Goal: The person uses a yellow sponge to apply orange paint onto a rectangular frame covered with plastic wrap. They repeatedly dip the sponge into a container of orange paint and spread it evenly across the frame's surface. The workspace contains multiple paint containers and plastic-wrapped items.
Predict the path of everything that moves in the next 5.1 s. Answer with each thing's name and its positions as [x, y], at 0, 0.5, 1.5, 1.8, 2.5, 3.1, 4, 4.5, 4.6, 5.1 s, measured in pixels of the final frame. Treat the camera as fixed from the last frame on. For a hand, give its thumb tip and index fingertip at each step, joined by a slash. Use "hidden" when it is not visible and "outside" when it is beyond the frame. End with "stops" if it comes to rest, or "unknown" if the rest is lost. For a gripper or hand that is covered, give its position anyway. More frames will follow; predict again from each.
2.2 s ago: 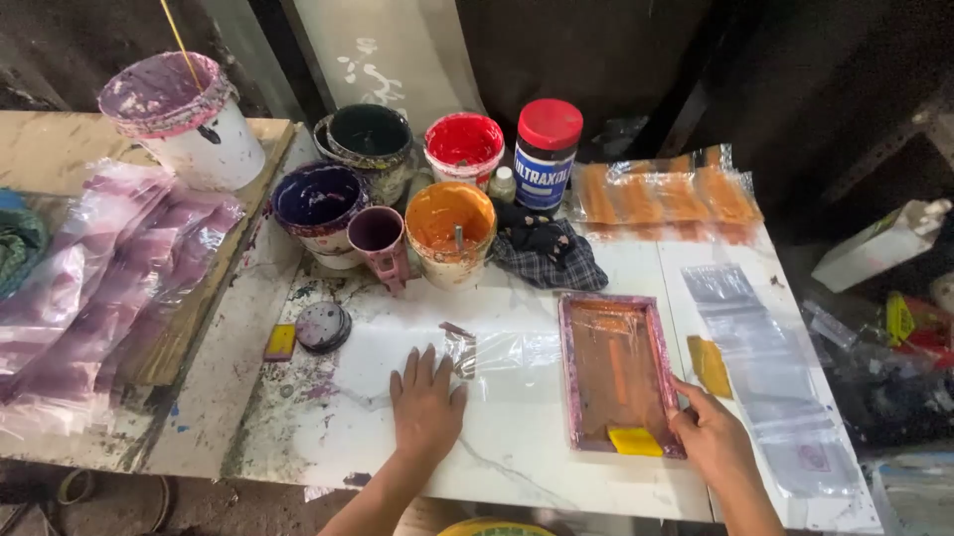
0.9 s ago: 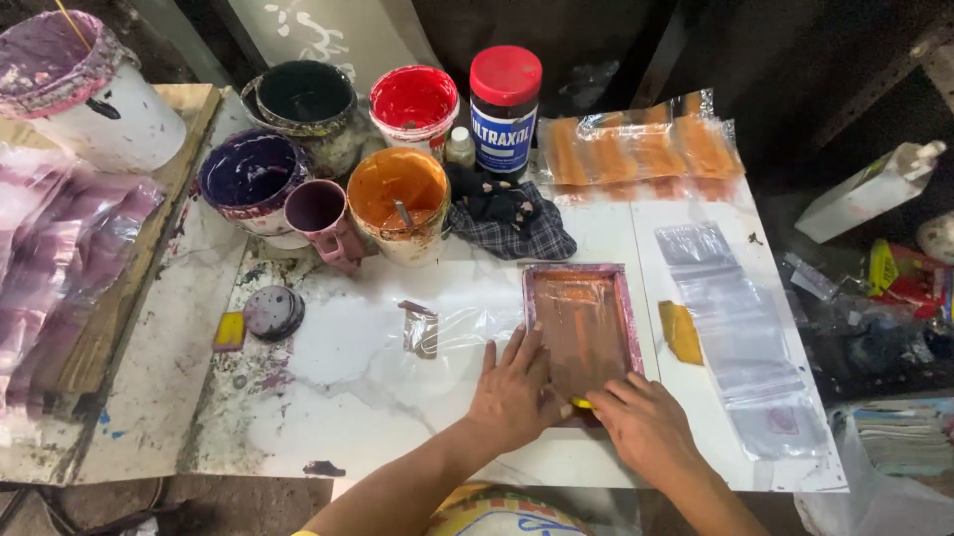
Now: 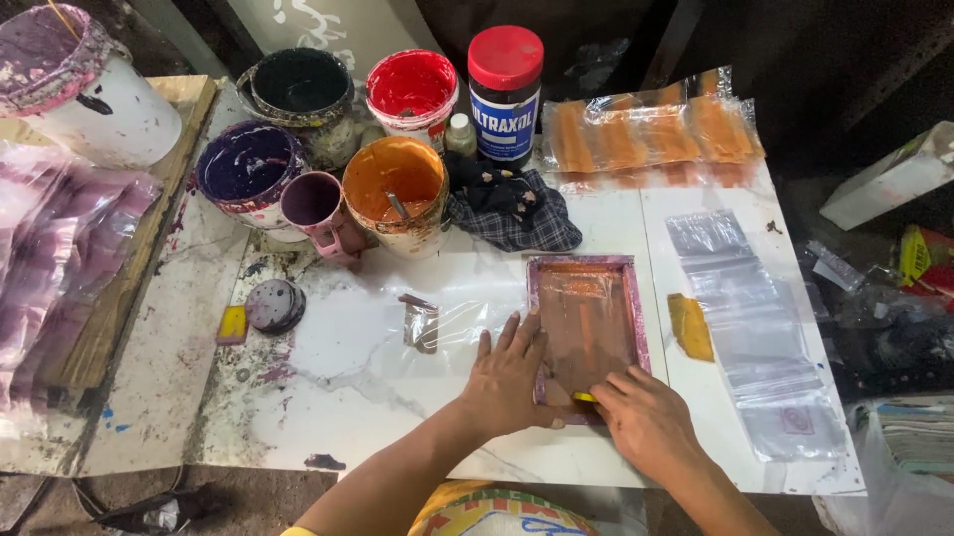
yellow sponge squeegee: [587, 396] [607, 316] [572, 370] [596, 409] [595, 277] [588, 272] [587, 384] [573, 277] [572, 284] [588, 386]
right hand: [606, 400]/[598, 402] [615, 318]/[618, 312] [581, 368]/[579, 375] [633, 396]/[618, 410] [599, 281]/[608, 279] [597, 275]/[601, 280] [592, 388]/[593, 370] [579, 281]/[578, 281] [581, 284]/[578, 289] [596, 388]/[595, 379]

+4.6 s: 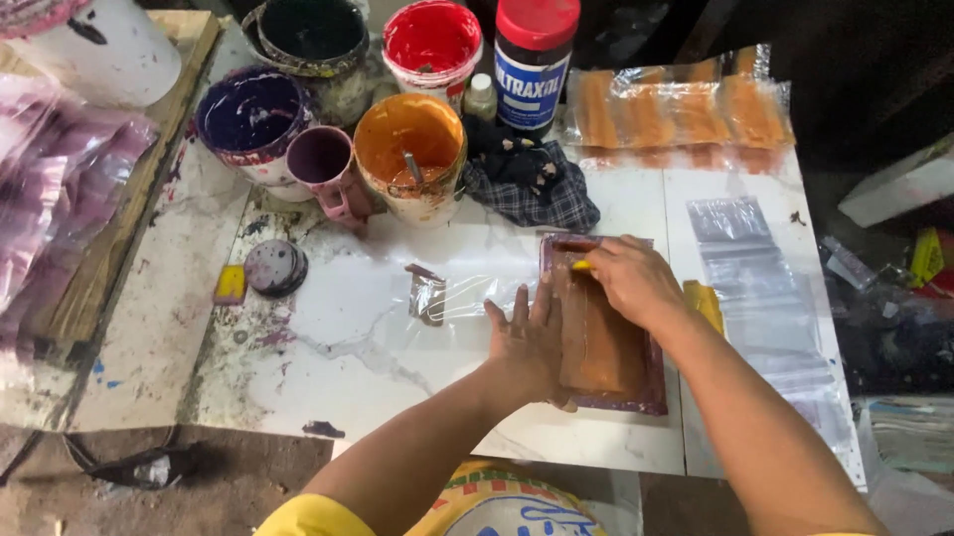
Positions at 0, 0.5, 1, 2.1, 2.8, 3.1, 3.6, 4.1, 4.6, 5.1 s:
yellow sponge squeegee: [584, 265] [594, 369] [606, 270] [599, 359] [588, 253] [578, 279] [600, 391] [608, 273] [612, 266] [607, 254]
right hand: [594, 265]/[590, 270] [603, 372]/[602, 362] [613, 280]/[621, 271] [618, 373]/[610, 360] [599, 260]/[596, 255] [578, 281]/[579, 288] [612, 380]/[609, 378] [608, 283]/[618, 274] [617, 277]/[623, 272] [620, 255]/[626, 265]

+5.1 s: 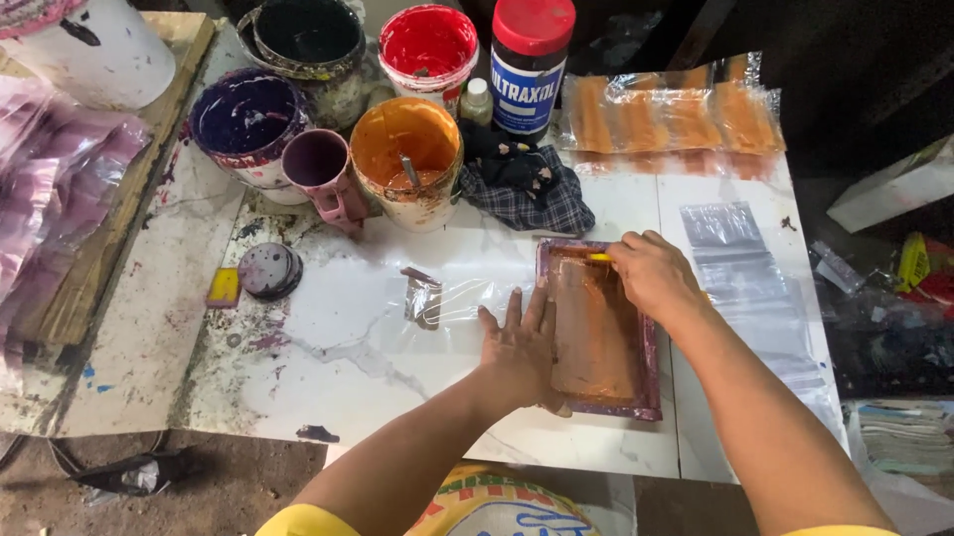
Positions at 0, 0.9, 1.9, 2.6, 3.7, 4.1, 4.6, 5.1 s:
yellow sponge squeegee: [601, 258] [590, 377] [604, 272] [572, 257] [605, 314] [605, 271] [598, 260] [593, 331]
right hand: [614, 258]/[620, 269] [607, 386]/[600, 383] [604, 284]/[614, 279] [579, 259]/[585, 266] [614, 322]/[617, 321] [610, 278]/[622, 285] [608, 267]/[611, 269] [605, 330]/[605, 339]

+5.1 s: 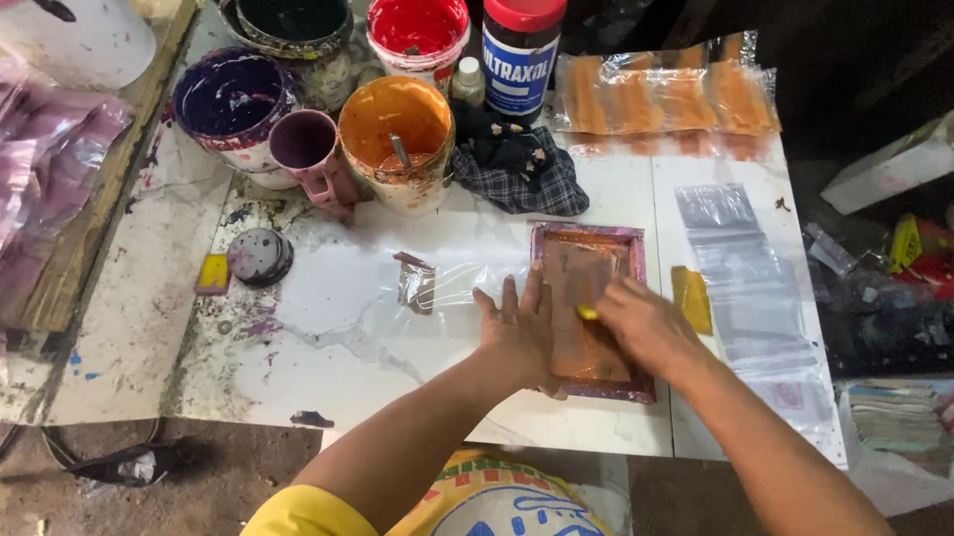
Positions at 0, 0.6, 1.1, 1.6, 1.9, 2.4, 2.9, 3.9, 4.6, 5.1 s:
yellow sponge squeegee: [589, 313] [605, 285] [595, 252] [582, 247] [584, 323] [579, 317] [589, 253] [584, 345] [600, 254] [587, 309]
right hand: [601, 311]/[601, 321] [607, 292]/[612, 284] [601, 262]/[602, 257] [596, 248]/[593, 256] [599, 325]/[594, 332] [576, 330]/[581, 326] [599, 261]/[599, 259] [594, 350]/[592, 349] [611, 265]/[610, 258] [602, 315]/[595, 315]

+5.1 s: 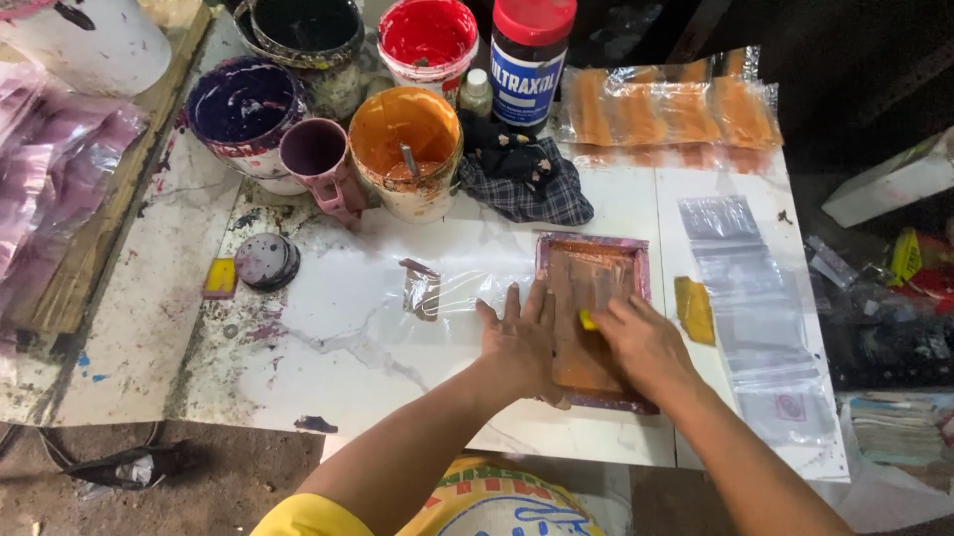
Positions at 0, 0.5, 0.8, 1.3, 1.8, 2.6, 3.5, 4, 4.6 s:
yellow sponge squeegee: [589, 319] [579, 359] [593, 264] [584, 257] [570, 372] [602, 259] [607, 254] [598, 343] [610, 295]
right hand: [603, 325]/[597, 325] [582, 362]/[584, 356] [605, 274]/[600, 267] [593, 258]/[589, 263] [582, 367]/[586, 375] [601, 266]/[617, 268] [616, 262]/[620, 259] [615, 353]/[611, 349] [614, 302]/[620, 298]

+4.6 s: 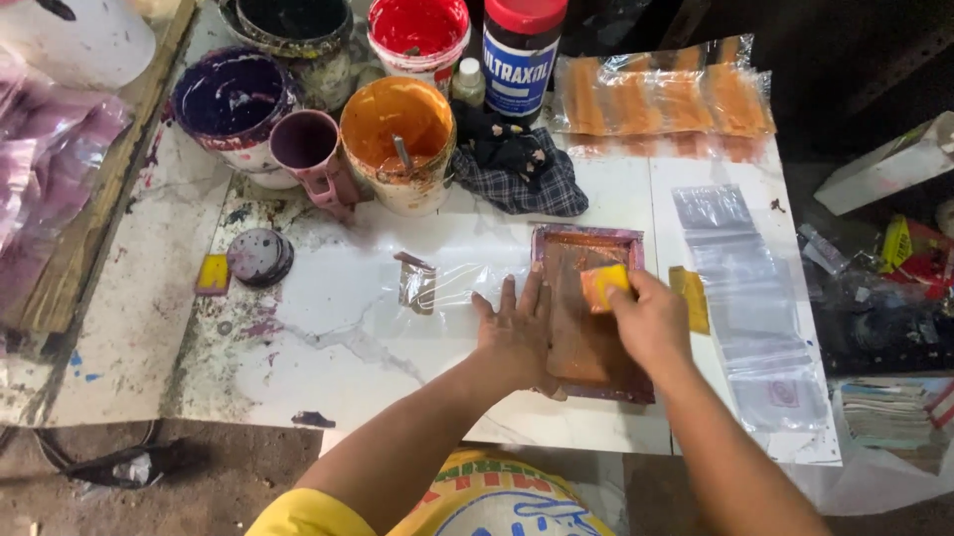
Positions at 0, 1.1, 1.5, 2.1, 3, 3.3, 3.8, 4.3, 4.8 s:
yellow sponge squeegee: [605, 286] [584, 304] [586, 371] [586, 262] [581, 364] [594, 327] [594, 260] [589, 248] [588, 362]
right hand: [609, 292]/[615, 288] [591, 305]/[594, 316] [598, 379]/[593, 373] [597, 272]/[601, 268] [600, 362]/[589, 358] [594, 334]/[597, 321] [596, 275]/[603, 269] [601, 252]/[601, 258] [614, 378]/[596, 363]

